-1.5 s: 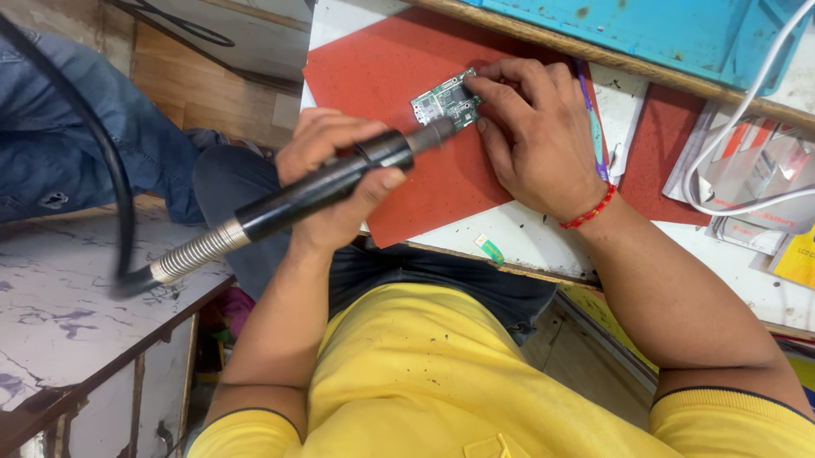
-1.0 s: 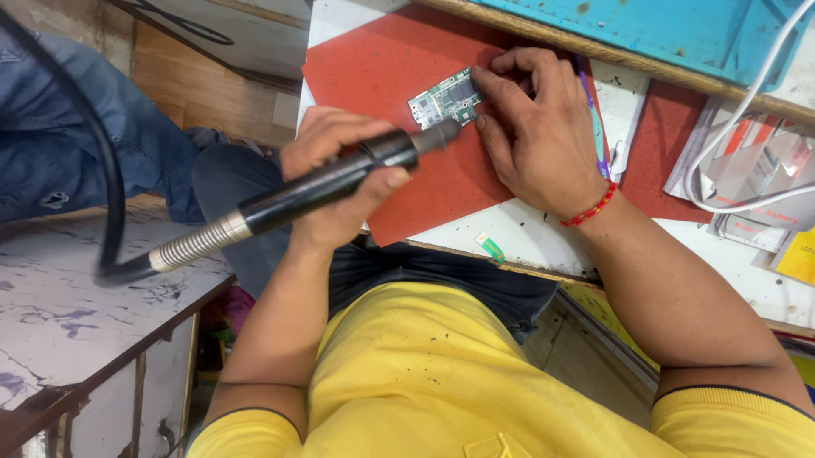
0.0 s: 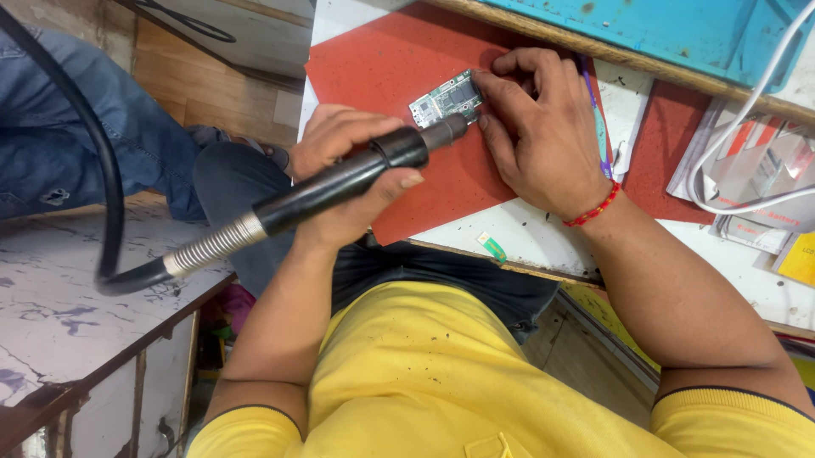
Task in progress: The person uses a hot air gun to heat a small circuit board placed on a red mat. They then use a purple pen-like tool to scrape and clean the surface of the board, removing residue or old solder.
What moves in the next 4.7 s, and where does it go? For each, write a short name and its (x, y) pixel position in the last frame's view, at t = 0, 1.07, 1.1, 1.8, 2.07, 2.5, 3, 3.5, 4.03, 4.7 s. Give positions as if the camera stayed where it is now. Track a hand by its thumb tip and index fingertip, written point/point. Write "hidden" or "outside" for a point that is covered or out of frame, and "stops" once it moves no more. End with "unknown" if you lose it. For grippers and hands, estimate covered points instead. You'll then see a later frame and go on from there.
black hot air gun: (325, 191) (299, 192) (294, 186) (312, 194) (314, 193) (297, 187) (290, 184) (289, 183) (310, 188) (315, 186)
small green circuit board: (448, 104) (457, 106) (461, 104) (467, 91) (467, 94) (466, 96) (463, 96) (463, 98) (457, 101) (456, 102)
left hand: (427, 181)/(399, 128) (369, 141)/(349, 117) (360, 136)/(343, 113) (405, 164)/(379, 132) (401, 155)/(376, 126) (385, 149)/(358, 116) (376, 138)/(344, 104) (367, 140)/(341, 109) (398, 155)/(368, 120) (411, 161)/(378, 117)
right hand: (487, 116)/(482, 81) (462, 137)/(471, 78) (464, 134)/(476, 77) (478, 120)/(494, 68) (478, 125)/(487, 66) (479, 125)/(491, 68) (479, 126)/(487, 69) (479, 126)/(485, 71) stops

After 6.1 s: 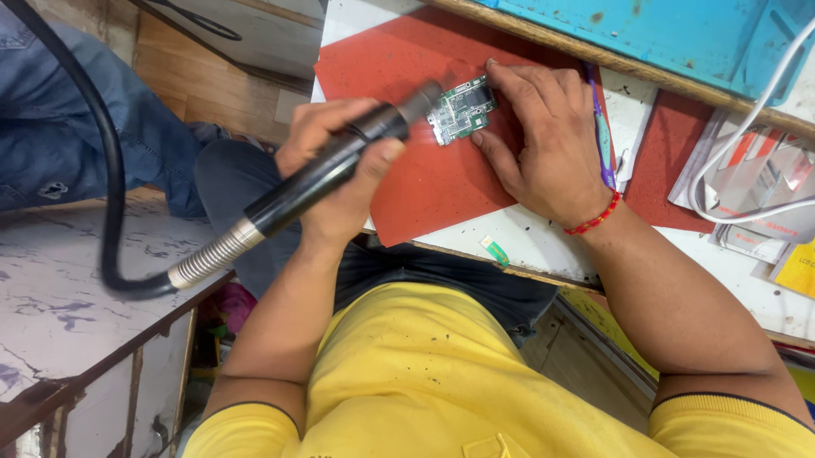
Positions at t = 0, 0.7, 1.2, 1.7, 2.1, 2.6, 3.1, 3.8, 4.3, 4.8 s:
black hot air gun: (311, 182) (332, 192) (330, 195) (328, 193) (314, 181) (304, 182) (307, 185) (323, 189) (316, 186) (321, 192)
left hand: (401, 145)/(367, 107) (429, 186)/(404, 134) (429, 187)/(400, 139) (427, 187)/(400, 138) (403, 145)/(372, 106) (387, 146)/(362, 107) (408, 162)/(376, 114) (422, 175)/(394, 128) (408, 160)/(381, 124) (419, 176)/(392, 130)
right hand: (479, 136)/(488, 65) (478, 140)/(485, 68) (478, 140)/(484, 70) (477, 140)/(481, 71) (486, 141)/(476, 76) (489, 131)/(481, 72) (486, 134)/(478, 75) (482, 131)/(492, 69) (489, 125)/(476, 76) (491, 118)/(486, 84)

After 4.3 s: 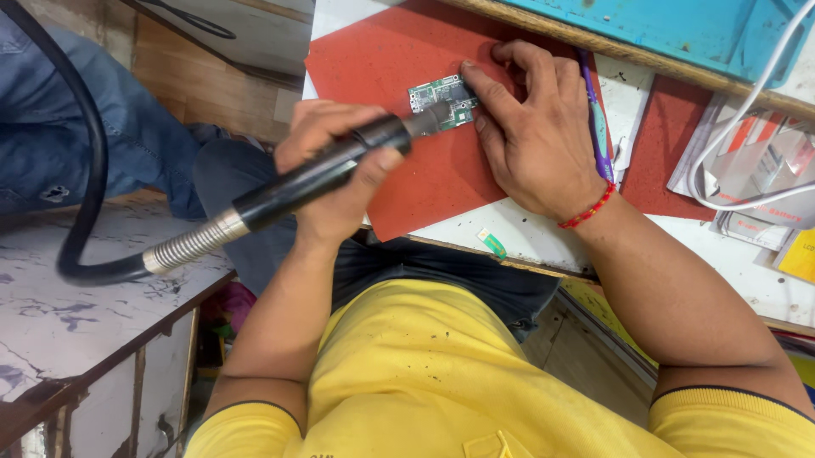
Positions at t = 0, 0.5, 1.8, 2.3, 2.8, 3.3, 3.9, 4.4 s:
small green circuit board: (443, 103) (449, 102) (457, 108) (454, 111) (450, 115) (447, 116) stops
left hand: (398, 155)/(371, 118) (410, 171)/(382, 124) (390, 145)/(362, 108) (392, 144)/(361, 105) (384, 137)/(352, 101) (380, 141)/(356, 107) (419, 179)/(389, 132) (407, 168)/(375, 128)
right hand: (481, 118)/(467, 68) (483, 111)/(477, 76) (488, 109)/(484, 72) (485, 112)/(479, 77) (485, 114)/(476, 80) (482, 119)/(474, 84) (480, 124)/(474, 87) (479, 126)/(470, 82)

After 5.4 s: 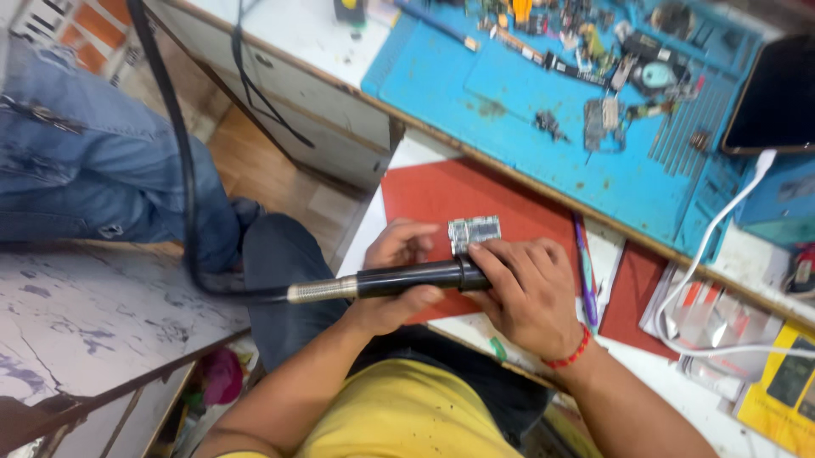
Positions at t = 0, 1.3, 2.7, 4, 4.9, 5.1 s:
black hot air gun: (410, 277) outside (293, 53) stops
small green circuit board: (475, 234) (475, 234) (487, 227) stops
purple and teal toothbrush: (586, 271) (585, 265) (528, 267) (501, 268) (516, 265) (516, 268)
left hand: (437, 292)/(434, 233) outside (477, 251)/(471, 211) (472, 252)/(472, 217) stops
right hand: (469, 289)/(475, 245) (559, 285)/(577, 260) (532, 292)/(532, 257) (521, 296)/(509, 257) (531, 298)/(521, 256) (526, 299)/(519, 261)

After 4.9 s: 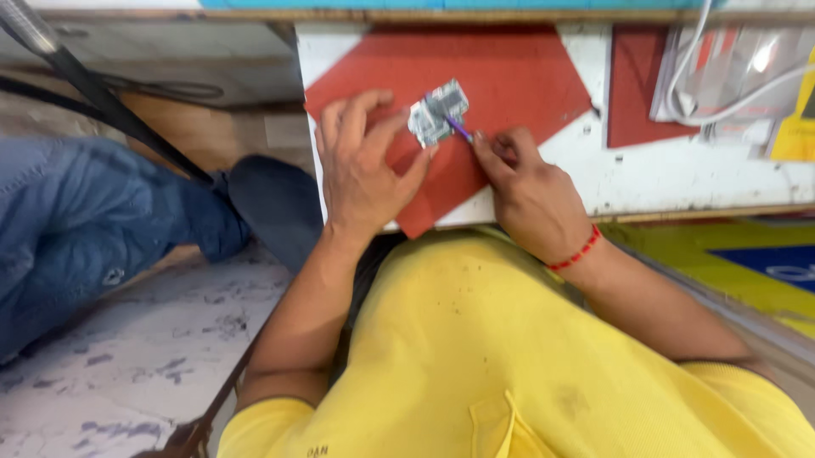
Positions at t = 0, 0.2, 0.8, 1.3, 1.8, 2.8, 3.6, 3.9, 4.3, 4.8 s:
purple and teal toothbrush: (478, 144) (479, 147) (479, 132) (468, 156) (464, 134) (484, 122) (480, 137) (479, 128) (482, 114) (484, 107)
left hand: (430, 149)/(406, 115) (428, 151)/(406, 119) (428, 150)/(401, 102) (430, 152)/(408, 112) (427, 150)/(391, 89) (428, 156)/(401, 118) (431, 154)/(401, 105) stops
right hand: (513, 166)/(483, 125) (508, 169)/(483, 133) (502, 160)/(474, 126) (509, 177)/(475, 142) (489, 173)/(457, 133) (505, 162)/(480, 123) (504, 165)/(472, 128) (503, 165)/(478, 126) (500, 163)/(470, 122) (507, 159)/(479, 118)

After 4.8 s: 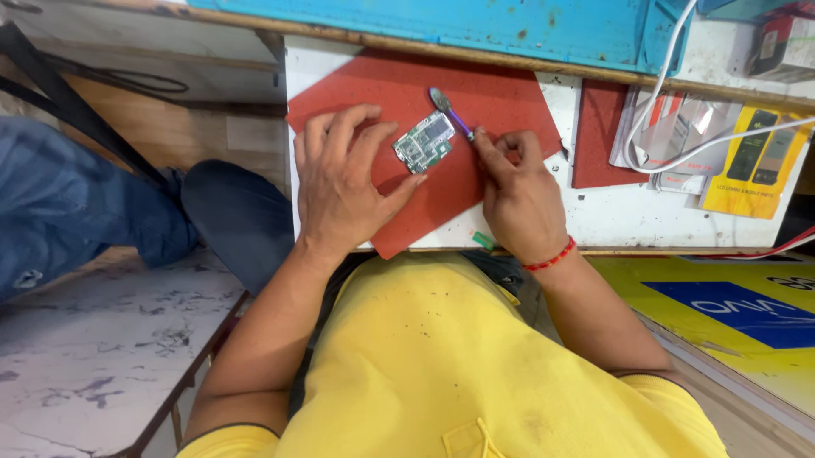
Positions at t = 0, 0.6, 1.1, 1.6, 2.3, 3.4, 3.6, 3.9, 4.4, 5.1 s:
purple and teal toothbrush: (474, 140) (459, 177) (474, 202) (456, 191) (474, 173) (476, 156) (468, 145) (455, 176) stops
left hand: (419, 179)/(394, 129) (423, 181)/(397, 128) (425, 182)/(401, 127) (425, 179)/(408, 133) (423, 178)/(409, 142) (418, 170)/(403, 131) (415, 170)/(404, 132) (417, 173)/(405, 130) (424, 170)/(403, 119) (414, 173)/(406, 131)
right hand: (491, 191)/(468, 150) (486, 202)/(462, 167) (492, 212)/(463, 169) (493, 203)/(468, 159) (503, 197)/(480, 157) (508, 196)/(473, 148) (502, 196)/(471, 155) (500, 193)/(468, 158) (490, 206)/(457, 157) (498, 200)/(467, 159)

